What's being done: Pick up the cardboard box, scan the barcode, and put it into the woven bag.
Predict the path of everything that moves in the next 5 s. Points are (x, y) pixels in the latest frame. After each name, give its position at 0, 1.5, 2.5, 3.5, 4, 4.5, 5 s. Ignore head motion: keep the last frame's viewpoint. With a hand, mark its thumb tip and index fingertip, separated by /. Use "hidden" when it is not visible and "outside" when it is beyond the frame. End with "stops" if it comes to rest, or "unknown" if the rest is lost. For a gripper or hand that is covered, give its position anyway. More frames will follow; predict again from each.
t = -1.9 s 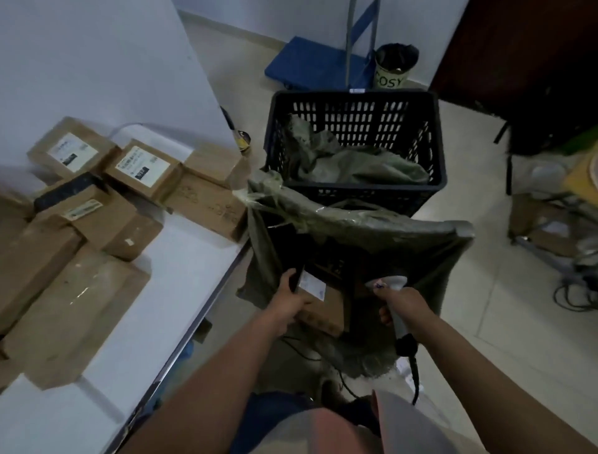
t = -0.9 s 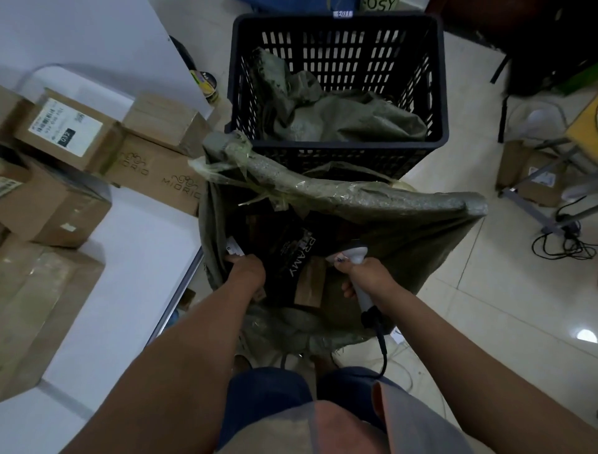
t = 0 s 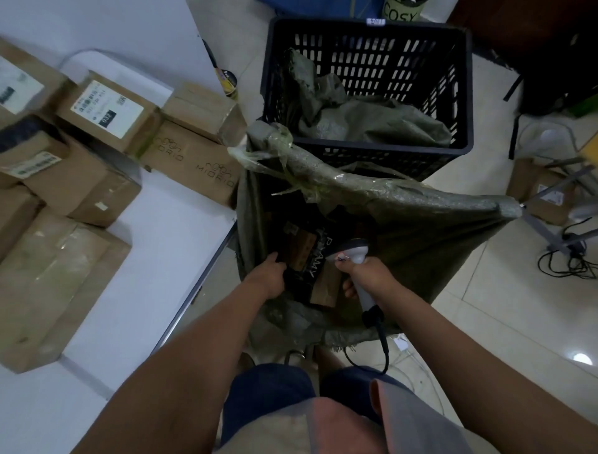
handheld barcode scanner: (357, 271) outside outside outside outside outside (105, 255)
left hand: (280, 276)/(284, 262) outside outside outside outside outside outside
right hand: (336, 261)/(340, 273) outside outside outside outside outside (73, 250)/(91, 259)

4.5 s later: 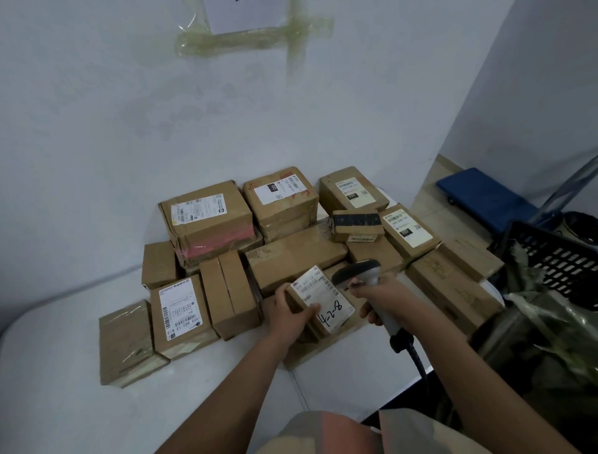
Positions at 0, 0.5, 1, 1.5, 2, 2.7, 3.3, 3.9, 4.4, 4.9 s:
handheld barcode scanner: (372, 295) (456, 329) outside outside outside (361, 305) (297, 288) (313, 296) (355, 291) (375, 296)
small cardboard box marked 4-2-8: (320, 301) (380, 306) (518, 421) (526, 380) hidden hidden hidden hidden hidden hidden
oblong cardboard box with center seam and white label: (230, 293) (230, 293) (230, 293) (230, 293) (230, 293) (230, 293) (232, 283) (223, 291) (285, 274) (312, 295)
left hand: (320, 305)/(292, 282) (375, 305)/(354, 287) (522, 421)/(490, 403) (523, 381)/(511, 388) (506, 400)/(495, 401) (296, 321)/(301, 313) (258, 291)/(223, 272) (222, 293)/(201, 274) (290, 315)/(305, 283) (309, 315)/(280, 273)
right hand: (348, 289)/(356, 296) (437, 314)/(437, 324) outside outside (597, 416)/(597, 429) (341, 297)/(348, 313) (278, 282)/(283, 293) (294, 287)/(299, 298) (339, 279)/(341, 292) (358, 282)/(360, 299)

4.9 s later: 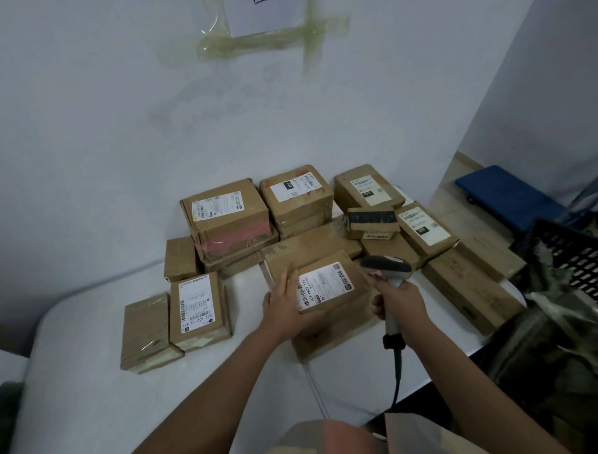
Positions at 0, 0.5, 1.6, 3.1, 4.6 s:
handheld barcode scanner: (390, 291) (390, 288) (432, 302) (455, 324) outside
oblong cardboard box with center seam and white label: (327, 290) (334, 290) (371, 286) (372, 285) (577, 419)
left hand: (324, 309)/(295, 268) (340, 323)/(306, 271) (364, 325)/(350, 287) (372, 293)/(358, 301) (574, 401)/(529, 405)
right hand: (373, 277)/(375, 294) (372, 281)/(374, 292) (406, 296)/(416, 312) (430, 313)/(434, 331) outside

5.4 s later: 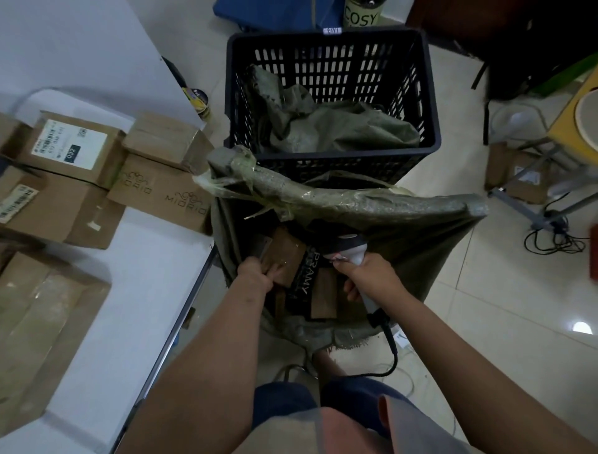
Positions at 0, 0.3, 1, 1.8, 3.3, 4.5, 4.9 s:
handheld barcode scanner: (357, 269) (354, 271) (354, 270) (327, 277) outside outside outside
oblong cardboard box with center seam and white label: (280, 256) (272, 236) (262, 242) (272, 265) stops
left hand: (258, 259)/(260, 259) (280, 257)/(264, 235) (267, 287)/(264, 258) (269, 296)/(268, 293) outside outside outside
right hand: (334, 261)/(341, 278) (333, 263)/(340, 282) (331, 265)/(337, 280) (303, 275)/(310, 288) outside outside outside

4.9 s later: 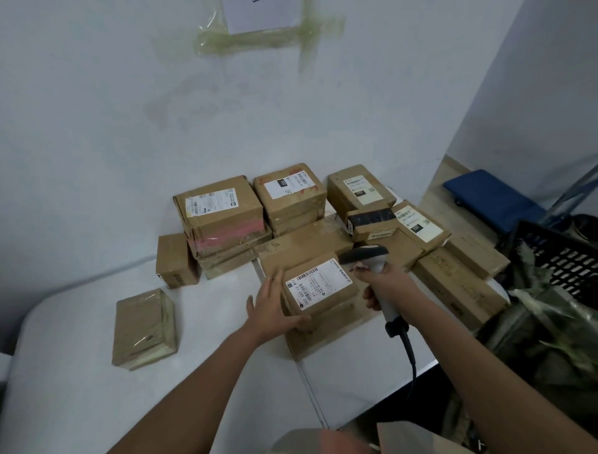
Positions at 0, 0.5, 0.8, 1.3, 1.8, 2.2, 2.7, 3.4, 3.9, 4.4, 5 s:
handheld barcode scanner: (377, 278) (357, 259) (356, 261) (358, 262) (370, 273) (406, 297) (530, 338) outside outside outside outside
cardboard box with large white label: (319, 289) (315, 289) (314, 289) (315, 291) (321, 288) (329, 287) (498, 319) outside outside outside outside
left hand: (312, 316)/(281, 267) (316, 317)/(279, 271) (316, 317)/(280, 271) (317, 318)/(280, 272) (316, 308)/(292, 261) (317, 317)/(311, 263) (438, 335)/(425, 283) outside/(553, 451) outside/(563, 449) outside (544, 433)/(533, 428)
right hand: (353, 270)/(360, 280) (331, 258)/(340, 266) (331, 260)/(340, 269) (333, 260)/(342, 270) (345, 270)/(353, 279) (383, 286)/(387, 297) (507, 318)/(505, 337) outside outside outside outside

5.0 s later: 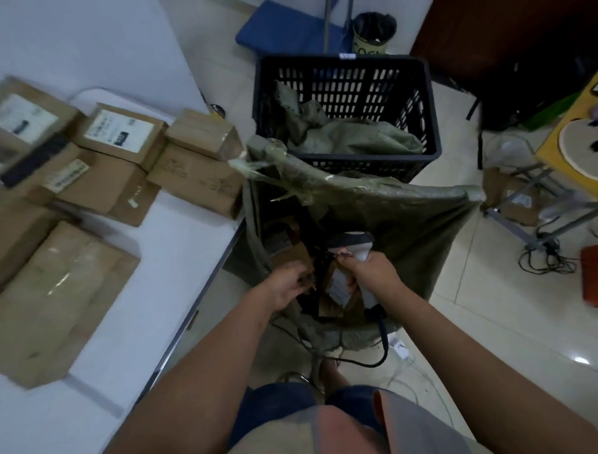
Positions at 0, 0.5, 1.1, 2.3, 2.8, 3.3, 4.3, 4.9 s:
handheld barcode scanner: (360, 267) (119, 265) outside outside outside outside outside outside
left hand: (307, 269)/(308, 266) (102, 316)/(115, 304) outside outside outside outside outside outside
right hand: (339, 257)/(344, 273) (87, 272)/(107, 281) outside outside outside outside outside outside

